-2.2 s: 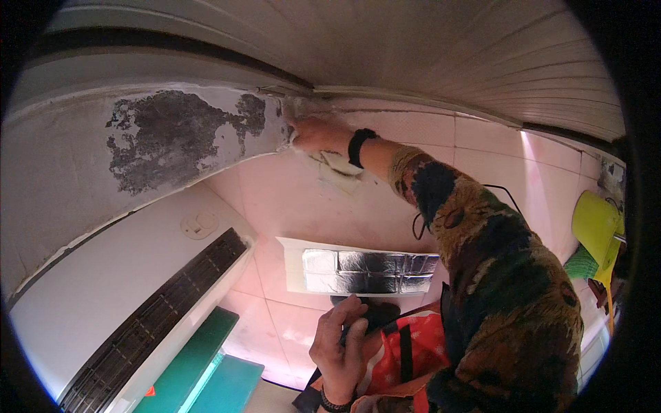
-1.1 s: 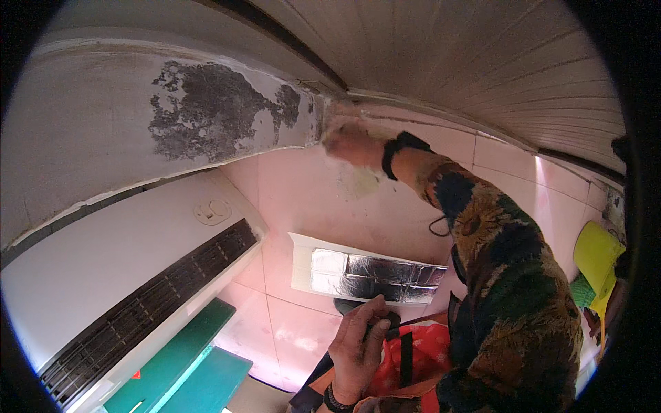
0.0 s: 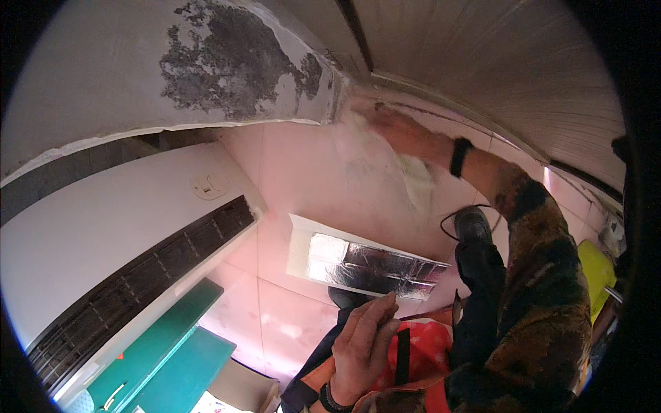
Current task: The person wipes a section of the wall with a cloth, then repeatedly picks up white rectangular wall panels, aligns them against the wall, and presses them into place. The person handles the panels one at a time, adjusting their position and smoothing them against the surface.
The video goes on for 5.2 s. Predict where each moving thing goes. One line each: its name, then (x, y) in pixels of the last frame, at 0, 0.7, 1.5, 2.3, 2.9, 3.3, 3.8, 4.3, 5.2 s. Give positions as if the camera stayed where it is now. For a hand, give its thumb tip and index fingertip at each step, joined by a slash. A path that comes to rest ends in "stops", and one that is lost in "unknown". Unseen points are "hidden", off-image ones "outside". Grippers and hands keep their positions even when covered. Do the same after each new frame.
off-white cloth: (398, 165) (396, 150) (409, 158) (388, 170) (381, 167) (382, 167) (386, 156) (389, 153) (395, 163)
left hand: (393, 321)/(389, 293) (394, 324)/(391, 298) (395, 328)/(393, 304) (396, 320)/(393, 295) (397, 317)/(395, 292) (397, 315)/(394, 290) (398, 316)/(396, 290) (400, 315)/(397, 290) (402, 327)/(401, 300)
right hand: (378, 136)/(363, 125) (375, 118)/(368, 108) (370, 123)/(354, 109) (347, 135)/(344, 128) (351, 127)/(334, 110) (356, 126)/(336, 111) (354, 115)/(345, 106) (362, 101)/(350, 90) (353, 139)/(345, 134)

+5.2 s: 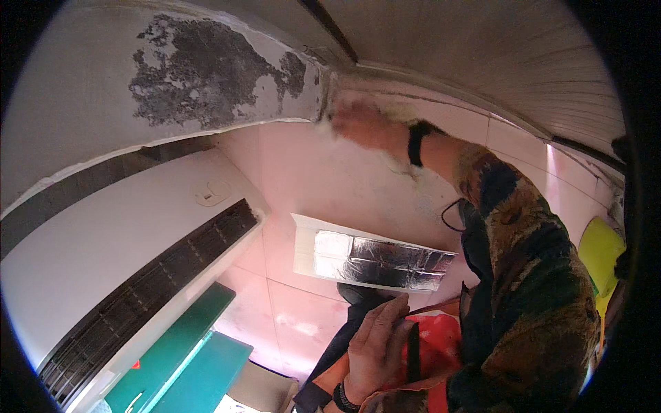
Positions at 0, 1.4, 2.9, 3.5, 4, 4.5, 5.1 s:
off-white cloth: (393, 153) (454, 167) (328, 151) (327, 107) (312, 64) (279, 53) (215, 19)
left hand: (406, 321)/(402, 294) (411, 326)/(408, 299) (423, 332)/(421, 306) (422, 331)/(419, 306) (423, 331)/(421, 306) (423, 327)/(423, 304) (430, 324)/(427, 304)
right hand: (348, 133)/(339, 129) (431, 121)/(428, 113) (316, 130)/(309, 119) (323, 92)/(323, 75) (313, 88)/(304, 52) (309, 109)/(283, 85) (232, 85)/(198, 66)

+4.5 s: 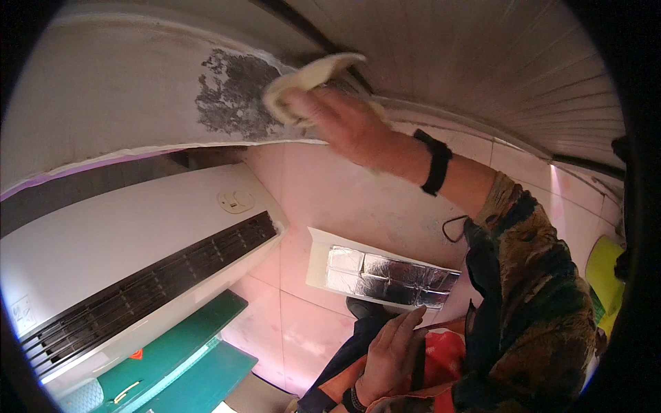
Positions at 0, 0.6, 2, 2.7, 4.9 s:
off-white cloth: (305, 83) (255, 51) hidden (198, 4) (314, 223)
left hand: (421, 333)/(421, 309) (427, 329)/(424, 307) (426, 290)/(425, 263) (427, 344)/(436, 320) (440, 328)/(447, 305)
right hand: (328, 131)/(307, 110) (266, 106)/(240, 88) unknown

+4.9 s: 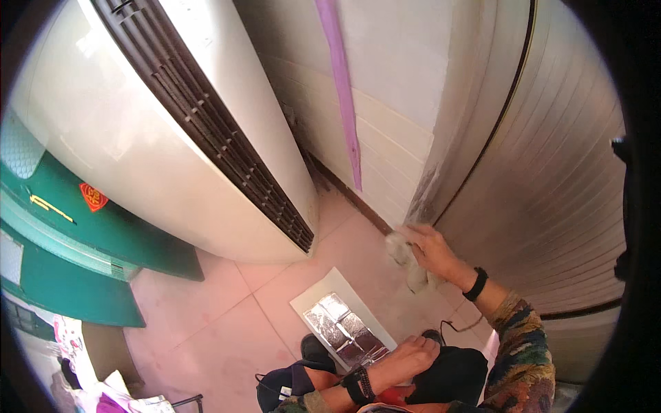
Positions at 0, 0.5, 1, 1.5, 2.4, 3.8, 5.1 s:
off-white cloth: (406, 256) (363, 121) (391, 65) (425, 214) (366, 271) hidden (301, 317)
white brick-pattern wall panel: (322, 291) (322, 291) (322, 291) (322, 291) (322, 291) (368, 237) (320, 249)
left hand: (422, 360)/(433, 345) (425, 351)/(435, 338) (429, 359)/(436, 349) (420, 366)/(425, 357) (406, 384)/(408, 363) (320, 288)/(274, 259) (299, 346)/(216, 299)
right hand: (415, 244)/(398, 229) (363, 98)/(361, 96) (432, 52)/(416, 43) (436, 218)/(425, 195) (371, 251)/(374, 243) (439, 285)/(438, 276) (413, 270)/(418, 265)

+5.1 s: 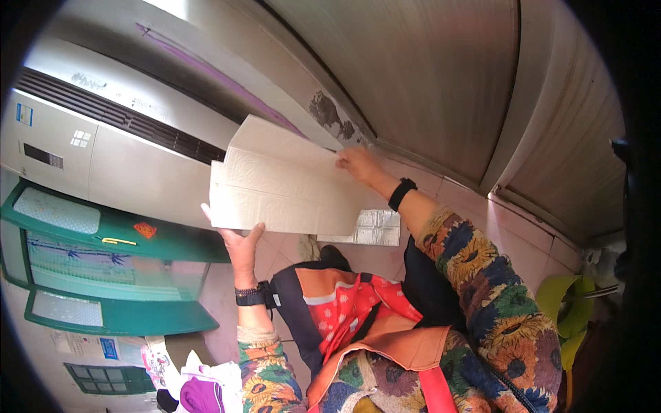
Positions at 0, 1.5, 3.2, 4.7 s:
white brick-pattern wall panel: (289, 186) (308, 135) (299, 133) (298, 129)
left hand: (262, 229)/(207, 209) (265, 150)/(262, 157) (249, 145)/(245, 151) (255, 136)/(239, 135)
right hand: (337, 163)/(343, 160) (361, 127)/(365, 124) (350, 128)/(357, 128) (318, 112)/(336, 102)

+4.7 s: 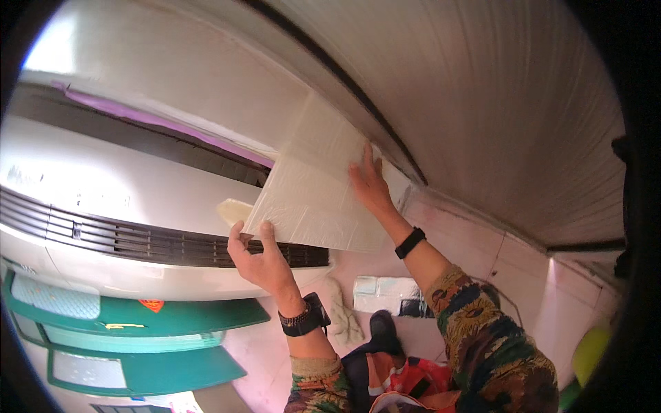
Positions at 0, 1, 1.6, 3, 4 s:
white brick-pattern wall panel: (320, 186) (336, 180) (327, 202) (327, 196) (323, 195)
left hand: (264, 226)/(241, 224) (307, 190)/(278, 179) (301, 180)/(283, 173) (332, 173)/(337, 128) (333, 166)/(343, 127)
right hand: (348, 164)/(369, 143) (354, 168)/(377, 142) (351, 169)/(374, 145) (375, 186)/(387, 178) (380, 213)/(384, 215)

